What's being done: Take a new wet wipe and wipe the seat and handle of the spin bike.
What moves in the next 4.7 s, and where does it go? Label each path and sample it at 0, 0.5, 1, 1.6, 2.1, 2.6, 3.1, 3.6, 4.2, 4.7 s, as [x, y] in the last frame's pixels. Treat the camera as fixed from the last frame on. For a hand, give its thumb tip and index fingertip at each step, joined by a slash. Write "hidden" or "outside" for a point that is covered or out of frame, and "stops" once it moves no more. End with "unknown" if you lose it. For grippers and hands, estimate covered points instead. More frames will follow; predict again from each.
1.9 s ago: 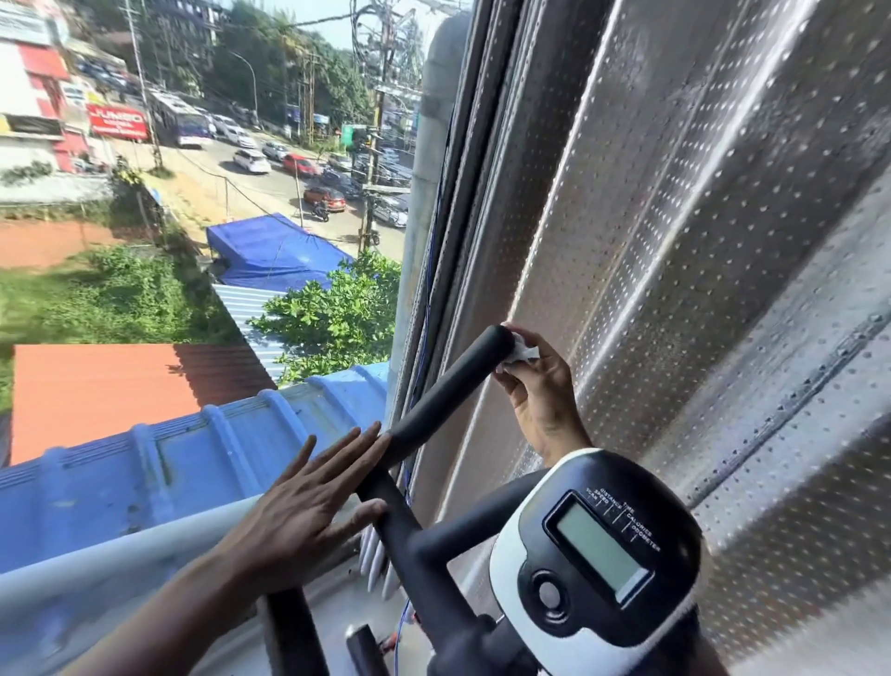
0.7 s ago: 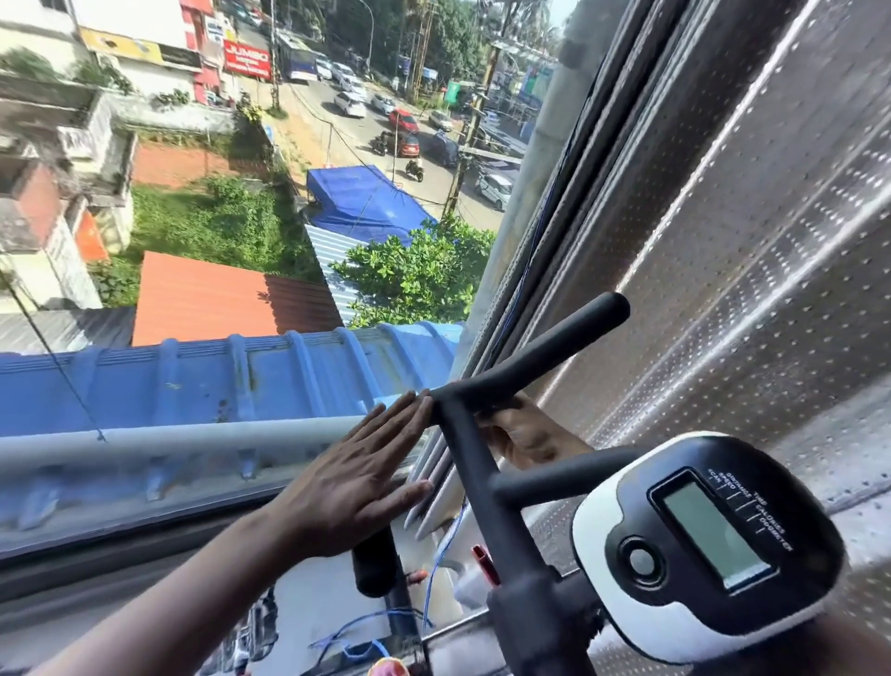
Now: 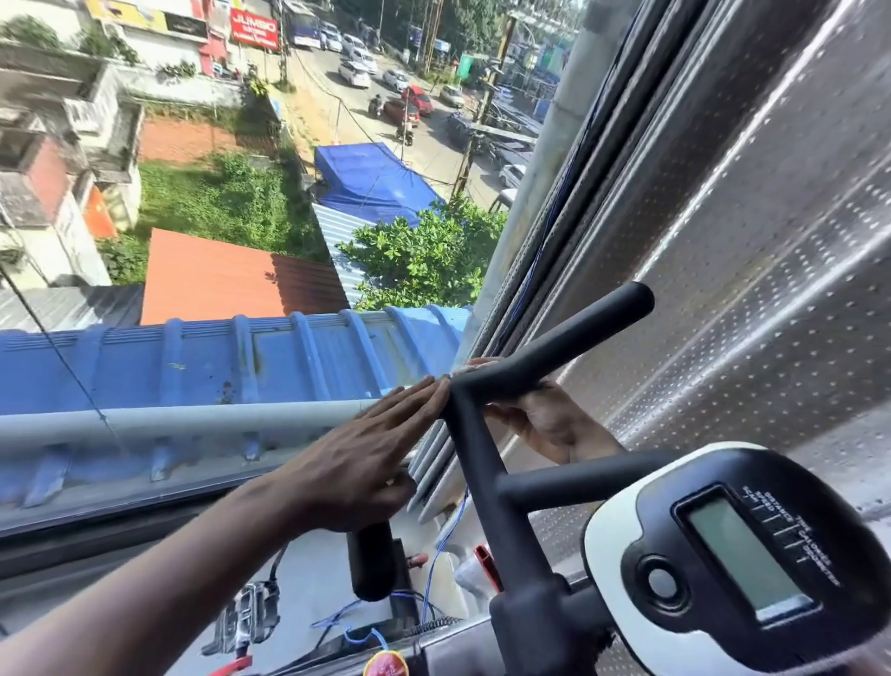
white wet wipe: [542, 333] [638, 285] [630, 318] [489, 388] [584, 349] [576, 335] [459, 402] [426, 408] [521, 488] [622, 442]
left hand: [407, 472]/[446, 379] [407, 470]/[446, 375] [422, 473]/[446, 376] [403, 465]/[401, 381] [438, 459]/[426, 368] [418, 461]/[408, 378] [393, 478]/[386, 397] [399, 418]/[416, 366] [421, 438]/[479, 390] [427, 436]/[479, 398]
right hand: [487, 394]/[472, 372] [636, 298]/[618, 281] [612, 323]/[619, 339] [515, 380]/[502, 378] [585, 337]/[600, 336] [585, 337]/[559, 328] [470, 390]/[445, 399] [447, 399]/[444, 384] [547, 466]/[523, 456] [654, 461]/[655, 447]

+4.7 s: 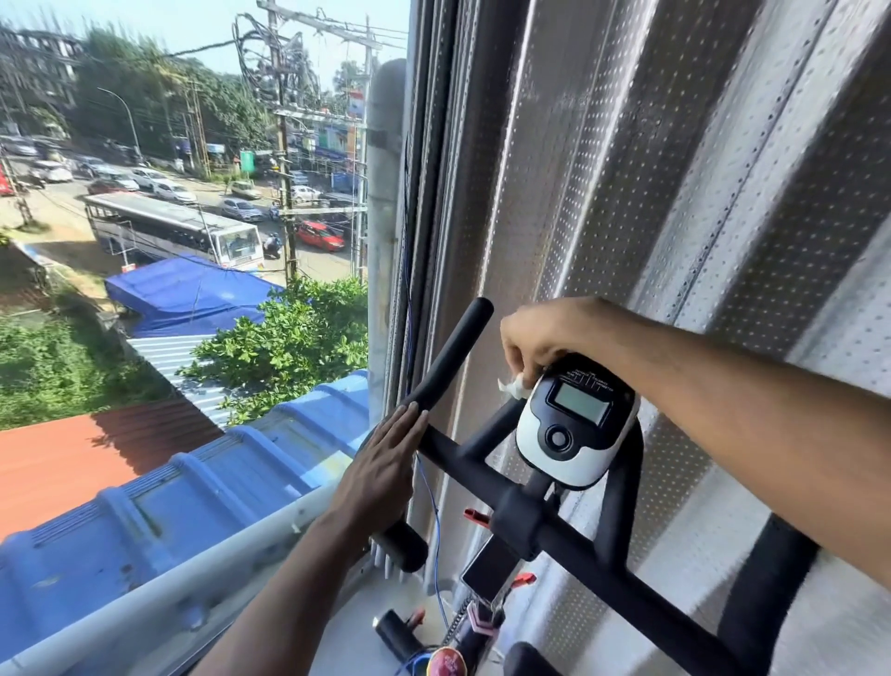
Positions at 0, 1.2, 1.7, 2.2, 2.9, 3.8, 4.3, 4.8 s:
white wet wipe: [514, 387] hidden hidden hidden [638, 506] [632, 416] [618, 395] [563, 367]
left hand: [399, 455]/[421, 413] [411, 473]/[424, 403] unknown
right hand: [533, 388]/[530, 381] [576, 385]/[562, 393] unknown

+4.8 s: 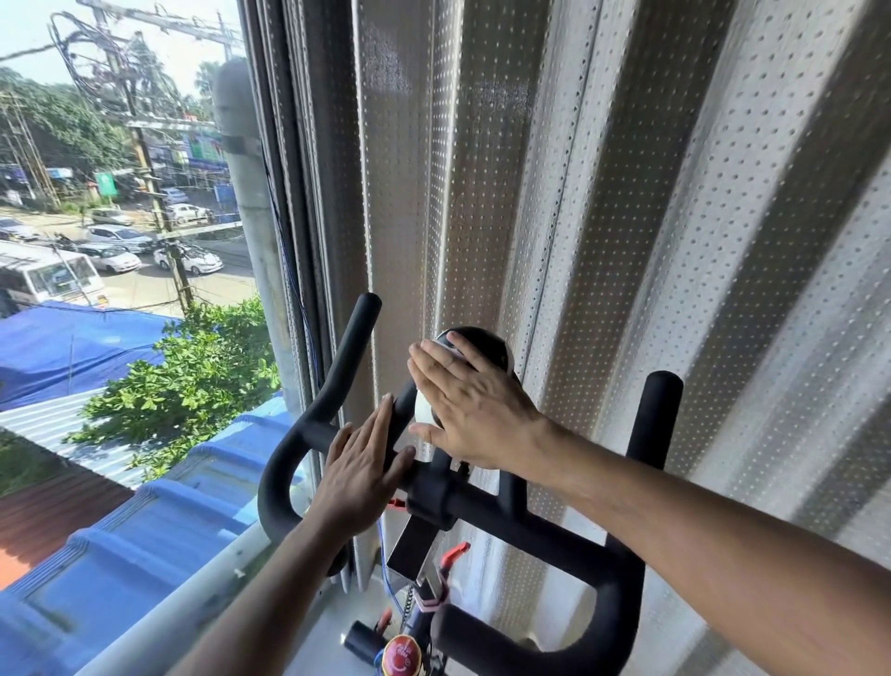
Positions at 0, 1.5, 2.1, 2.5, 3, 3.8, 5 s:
white wet wipe: [443, 344] [461, 422] [459, 431] [470, 366] [476, 477] [412, 477] [412, 583]
left hand: [409, 446]/[390, 397] [379, 467]/[361, 417] [380, 468]/[364, 419] [380, 466]/[365, 421] [368, 473]/[357, 420] [323, 479]/[307, 440] [317, 483]/[310, 443]
right hand: [413, 414]/[422, 349] [496, 461]/[448, 433] [492, 460]/[447, 443] [503, 409]/[456, 383] [510, 491]/[472, 460] [472, 505]/[426, 481] [403, 586]/[403, 590]

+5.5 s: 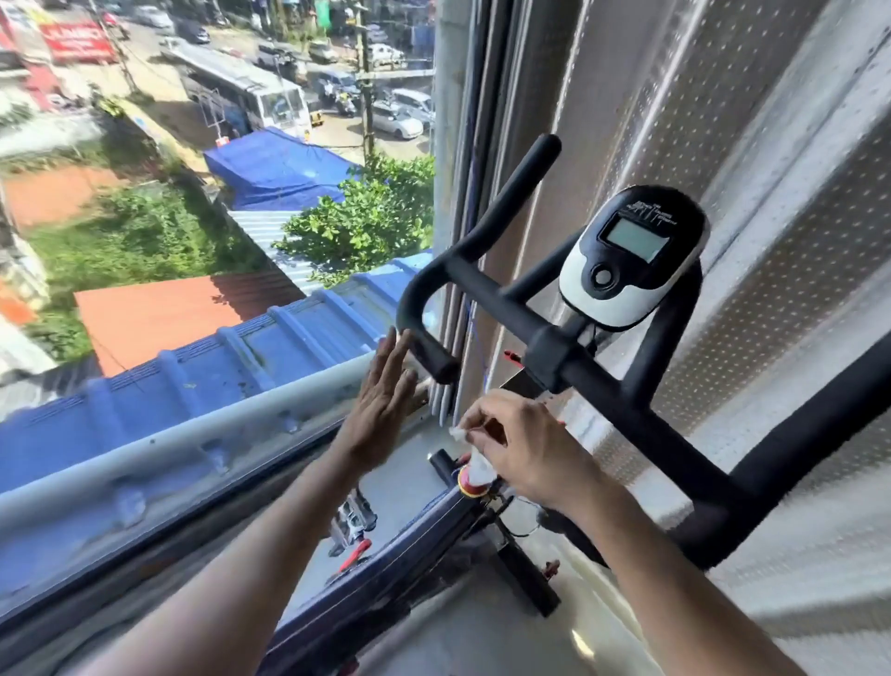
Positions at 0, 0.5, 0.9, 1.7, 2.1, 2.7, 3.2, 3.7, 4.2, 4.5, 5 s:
white wet wipe: [477, 461] outside outside hidden hidden hidden hidden hidden hidden hidden hidden
left hand: [407, 382]/[401, 344] outside outside unknown
right hand: [456, 441]/[458, 438] outside outside unknown

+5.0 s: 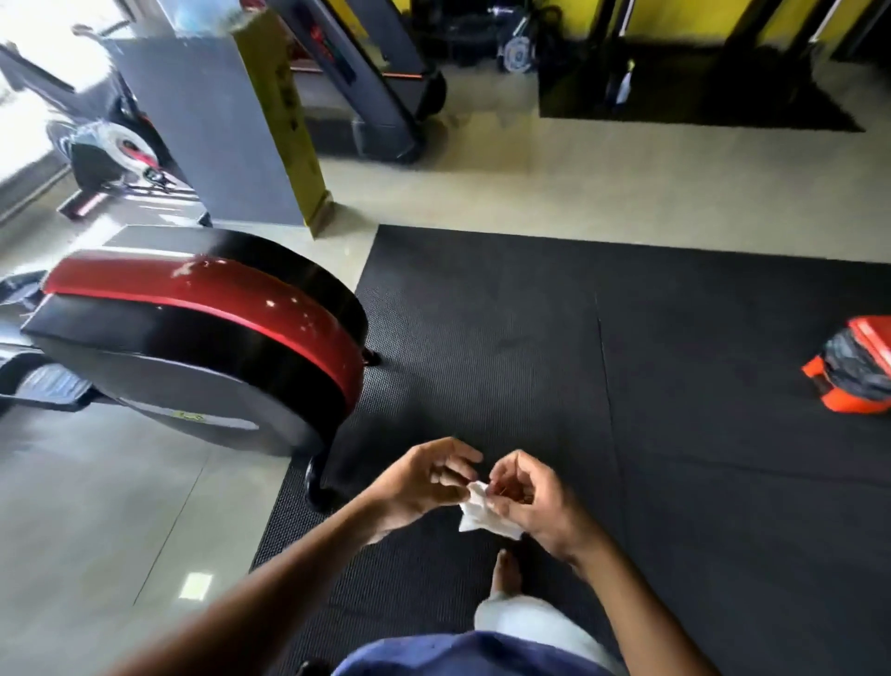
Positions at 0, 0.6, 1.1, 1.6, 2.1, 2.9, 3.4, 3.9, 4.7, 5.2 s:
white wet wipe: [486, 512] [436, 236] [425, 117] [380, 65] [294, 36] [179, 16] [109, 21] [73, 22] [113, 27] [122, 17]
left hand: [467, 489]/[477, 454] [424, 225]/[425, 209] [422, 113]/[422, 101] [376, 56]/[375, 54] [287, 31]/[289, 33] [173, 14]/[171, 11] [98, 18]/[100, 18] [70, 32]/[70, 26] [88, 48]/[87, 24] [83, 49]/[90, 27]
right hand: [481, 493]/[491, 482] [440, 217]/[439, 210] [424, 106]/[431, 114] [373, 50]/[383, 61] [297, 30]/[298, 30] [181, 11]/[176, 7] [106, 13]/[109, 15] [68, 8]/[72, 16] [99, 40]/[112, 27] [105, 22]/[128, 24]

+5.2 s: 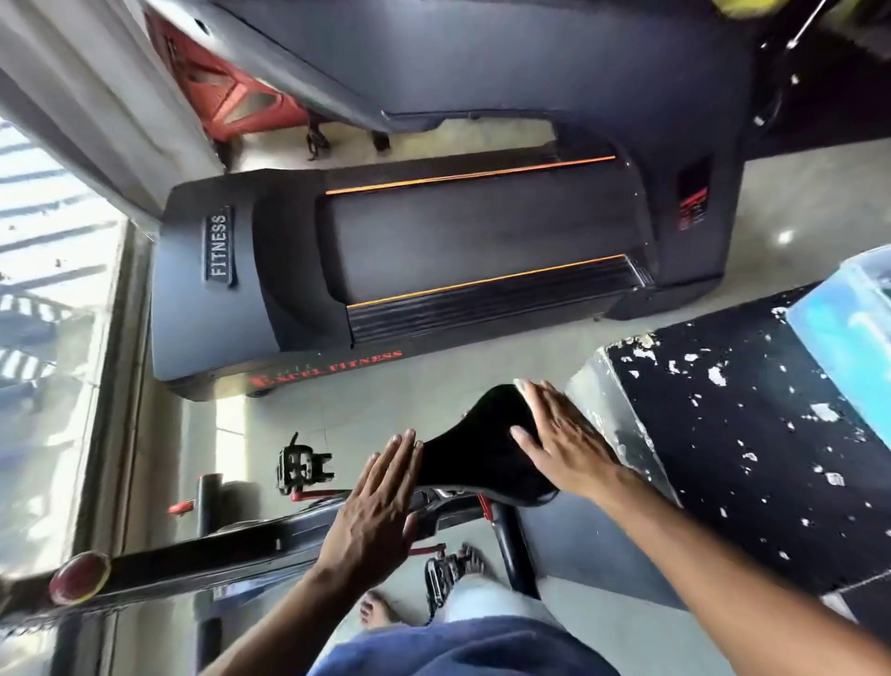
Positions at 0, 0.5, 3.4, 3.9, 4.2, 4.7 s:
white wet wipe: [526, 387] [484, 394] [420, 455] [520, 487] [510, 501] [466, 487]
left hand: [415, 519]/[411, 442] [413, 515]/[407, 442] [527, 432]/[559, 411] stops
right hand: [514, 438]/[528, 391] [485, 401]/[491, 397] [441, 499]/[447, 453] [457, 472]/[512, 482] [445, 463]/[498, 485] [402, 472]/[464, 485]

